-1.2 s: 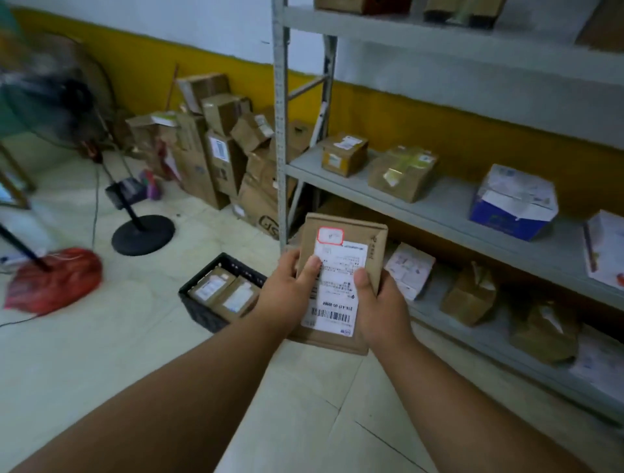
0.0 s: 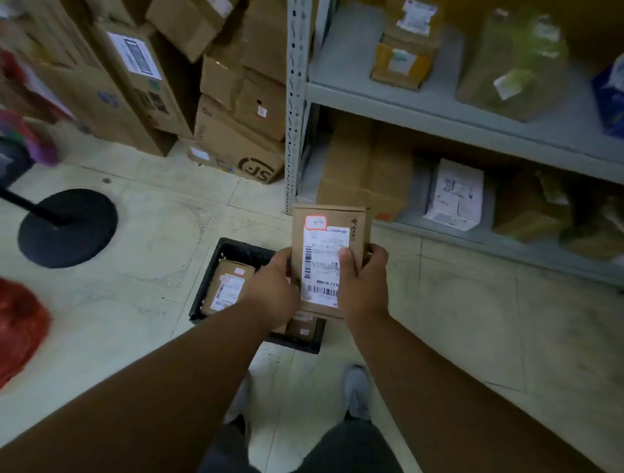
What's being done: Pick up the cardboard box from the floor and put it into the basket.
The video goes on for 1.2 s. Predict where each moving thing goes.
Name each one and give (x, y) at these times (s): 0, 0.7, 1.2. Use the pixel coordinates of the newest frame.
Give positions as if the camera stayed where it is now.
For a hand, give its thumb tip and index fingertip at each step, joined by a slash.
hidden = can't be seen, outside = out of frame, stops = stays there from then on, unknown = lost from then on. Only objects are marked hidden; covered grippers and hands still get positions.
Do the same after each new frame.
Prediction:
flat cardboard box with white shipping label: (330, 260) (304, 309) (304, 306)
left hand: (288, 285)/(300, 253) (293, 321)/(293, 306) (292, 321)/(293, 306)
right hand: (344, 248)/(358, 249) (310, 308)/(322, 306) (308, 317)/(318, 300)

